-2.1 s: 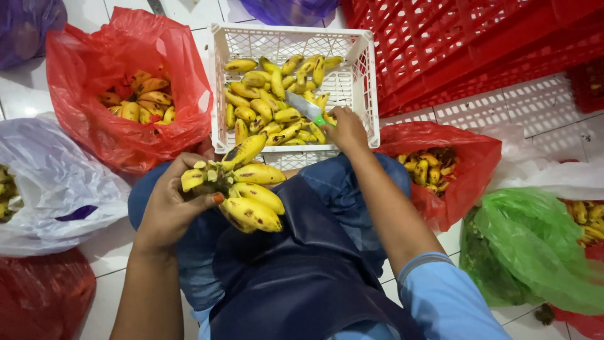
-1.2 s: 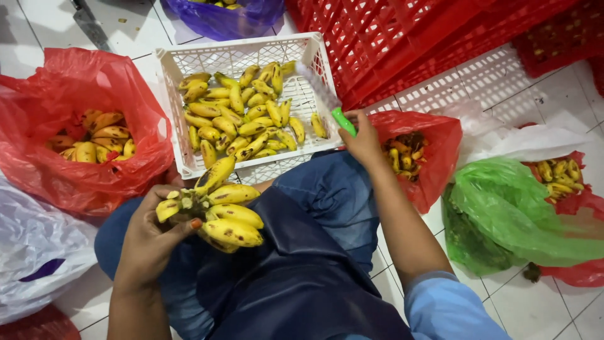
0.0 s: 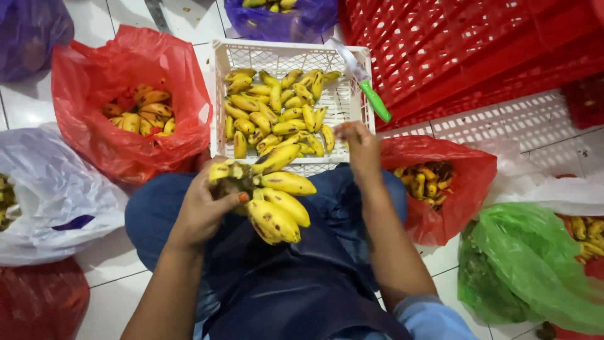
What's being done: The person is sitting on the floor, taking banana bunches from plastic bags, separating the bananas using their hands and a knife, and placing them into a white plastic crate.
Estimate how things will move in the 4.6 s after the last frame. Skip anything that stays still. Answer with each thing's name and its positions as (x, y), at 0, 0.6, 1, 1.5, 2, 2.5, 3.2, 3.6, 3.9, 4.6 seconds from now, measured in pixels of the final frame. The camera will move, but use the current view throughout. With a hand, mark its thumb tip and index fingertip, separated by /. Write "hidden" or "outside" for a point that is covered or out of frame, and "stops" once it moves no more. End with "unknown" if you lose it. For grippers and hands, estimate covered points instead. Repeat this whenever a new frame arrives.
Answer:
bunch of yellow bananas on a stalk: (264, 191) (258, 208) (261, 203) (264, 199) (267, 199) (245, 230) (248, 203) (250, 211) (250, 212) (269, 198)
small yellow banana: hidden (286, 179) (289, 179) (294, 182) (295, 183) (303, 167) (302, 149) stops
left hand: (249, 201)/(238, 173) (245, 206)/(239, 173) (249, 201)/(242, 173) (260, 199)/(251, 172) (259, 200)/(252, 174) (228, 210)/(239, 180) (244, 191)/(234, 168) (245, 192)/(240, 173) (240, 188)/(238, 171) (270, 182)/(254, 170)
right hand: (343, 126)/(336, 133) (289, 194)/(286, 159) (290, 194)/(289, 164) (294, 192)/(294, 163) (294, 195)/(295, 168) (308, 174)/(302, 154) (265, 250)/(259, 177) (272, 221)/(261, 181) (273, 223)/(261, 182) (279, 219)/(276, 178)

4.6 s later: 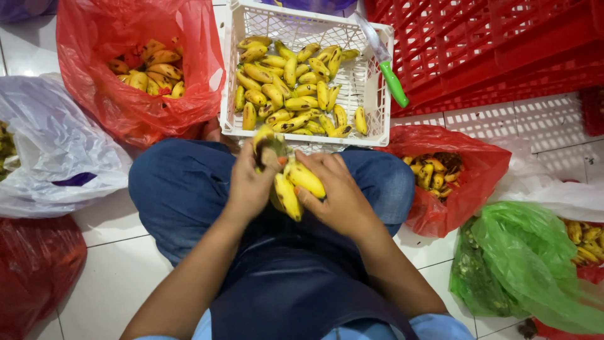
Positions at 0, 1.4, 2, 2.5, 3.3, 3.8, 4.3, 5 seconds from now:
bunch of yellow bananas on a stalk: (285, 174) (287, 172) (287, 175) (283, 175) (285, 163) (269, 166) (251, 175) (286, 180)
bruised yellow banana: hidden (311, 172) (318, 172) (318, 170) (309, 176) (336, 161) (345, 112) (385, 148)
bruised yellow banana: hidden (296, 188) (300, 190) (298, 186) (288, 177) (282, 173) (247, 189) (278, 193)
left hand: (287, 158)/(270, 144) (275, 151)/(274, 139) (280, 151)/(275, 142) (278, 147)/(276, 144) (295, 155)/(276, 143) (253, 141)/(254, 128) (237, 145)/(246, 133) (275, 150)/(281, 150)
right hand: (295, 195)/(295, 154) (305, 186)/(306, 158) (309, 177)/(303, 157) (310, 173)/(302, 157) (297, 183)/(300, 155) (354, 160)/(334, 149) (358, 110)/(349, 105) (394, 147)/(380, 142)

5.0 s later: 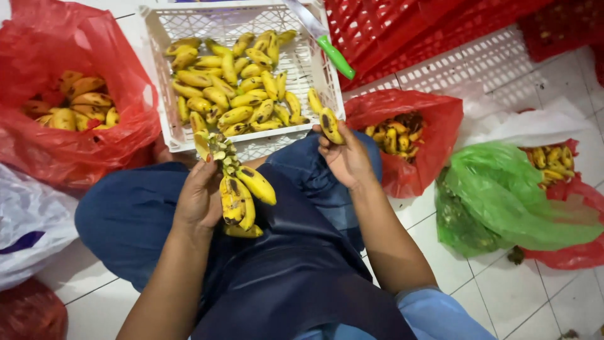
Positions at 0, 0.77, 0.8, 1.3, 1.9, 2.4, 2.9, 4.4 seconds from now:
bunch of yellow bananas on a stalk: (236, 184) (229, 184) (229, 183) (248, 171) (245, 175) (232, 179) (229, 171) (165, 137)
bruised yellow banana: (330, 126) (391, 113) (397, 114) (407, 140) stops
bruised yellow banana: (230, 199) (222, 195) (223, 194) (263, 173) (274, 175) (310, 152) (384, 137) hidden
left hand: (215, 157)/(223, 154) (201, 164)/(215, 152) (201, 164)/(216, 151) (224, 154)/(221, 136) (241, 162)/(228, 145) (211, 152)/(216, 142) (193, 147)/(212, 133) (142, 153)/(137, 139)
right hand: (342, 122)/(328, 120) (394, 113)/(401, 104) (399, 113)/(407, 104) (369, 128)/(366, 122) (266, 187)/(262, 164) (302, 162)/(301, 144) (387, 130)/(390, 126) (237, 251)/(227, 222)

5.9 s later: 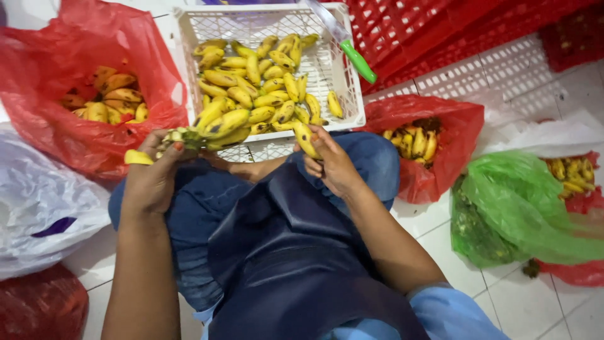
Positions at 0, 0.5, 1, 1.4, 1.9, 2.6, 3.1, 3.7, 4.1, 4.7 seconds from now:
bunch of yellow bananas on a stalk: (208, 129) (171, 148) (195, 145) (203, 136) (232, 129) (209, 144) (253, 167) (273, 169) (253, 153) (256, 173)
small yellow banana with dark spot: (306, 139) (118, 146) outside outside outside hidden hidden hidden hidden hidden
left hand: (180, 144)/(174, 135) (198, 140)/(188, 130) (125, 151)/(116, 142) (95, 209)/(87, 200) (180, 147)/(171, 139) (189, 159)/(186, 144) (242, 189)/(237, 160) (245, 176)/(262, 174) (241, 182)/(235, 159) (231, 198)/(239, 171)
right hand: (315, 137)/(304, 125) (148, 149)/(122, 115) outside (8, 198)/outside outside (392, 147)/(397, 149) (330, 131)/(280, 118) (296, 173)/(279, 134) (280, 156)/(276, 127) (273, 147)/(260, 128)

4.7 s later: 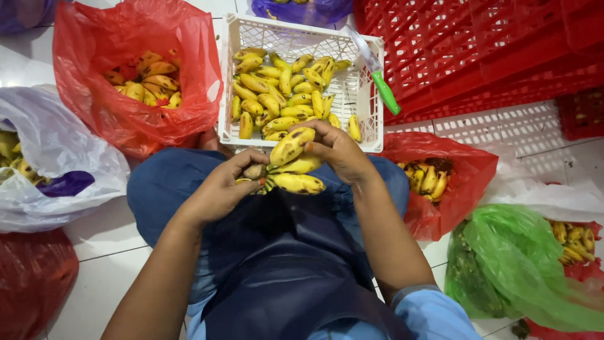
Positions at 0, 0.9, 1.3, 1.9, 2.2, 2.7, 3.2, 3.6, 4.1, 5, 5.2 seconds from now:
knife with green handle: (375, 69) (375, 69) (372, 71) (337, 89) (252, 125) (244, 126) (232, 115) (232, 114) (235, 118) (286, 148) (285, 142)
bunch of yellow bananas on a stalk: (286, 167) (289, 173) (244, 120) (227, 95) (231, 96) (233, 99) (231, 97) (231, 97) (234, 103) (205, 96) (206, 98)
left hand: (258, 186)/(271, 162) (259, 187)/(276, 164) (226, 149)/(226, 126) (211, 116)/(210, 99) (215, 112)/(216, 102) (215, 118)/(207, 107) (218, 119)/(207, 107) (214, 114)/(204, 108) (221, 122)/(208, 109) (209, 106)/(199, 99) (212, 106)/(200, 99)
right hand: (306, 146)/(296, 127) (312, 173)/(302, 149) (368, 93)/(373, 87) (336, 110)/(339, 102) (262, 150)/(263, 137) (255, 155)/(260, 150) (243, 143)/(249, 143) (243, 145)/(252, 142) (243, 145)/(251, 144) (294, 160)/(299, 150) (296, 152)/(300, 144)

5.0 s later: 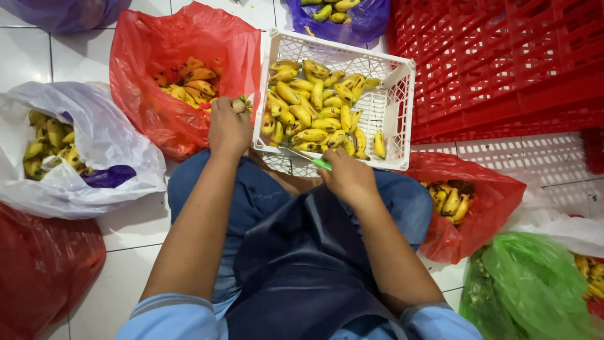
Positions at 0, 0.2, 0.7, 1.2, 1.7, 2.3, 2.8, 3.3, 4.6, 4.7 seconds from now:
knife with green handle: (310, 159) (309, 153) (377, 132) (374, 129) (382, 142) stops
bunch of yellow bananas on a stalk: (242, 105) (242, 107) (242, 106) (234, 92) (227, 83) (232, 82) (238, 98) (237, 105) stops
curved yellow banana with brown marks: (316, 69) (316, 69) (316, 69) (316, 69) (308, 62) (325, 59) (361, 114) (379, 134) (317, 140) (318, 140)
left hand: (245, 114)/(235, 107) (247, 115)/(236, 107) (249, 114)/(237, 107) (242, 101)/(233, 95) (235, 89)/(227, 82) (240, 87)/(233, 81) (242, 99)/(236, 94) (239, 101)/(233, 98) stops
right hand: (321, 171)/(326, 162) (323, 163)/(327, 156) (378, 140)/(382, 130) (368, 131)/(374, 121) (306, 70)/(312, 55) (329, 63)/(337, 53) (372, 105)/(357, 96) (385, 126)/(368, 111) (317, 148)/(325, 137) (321, 148)/(326, 138)

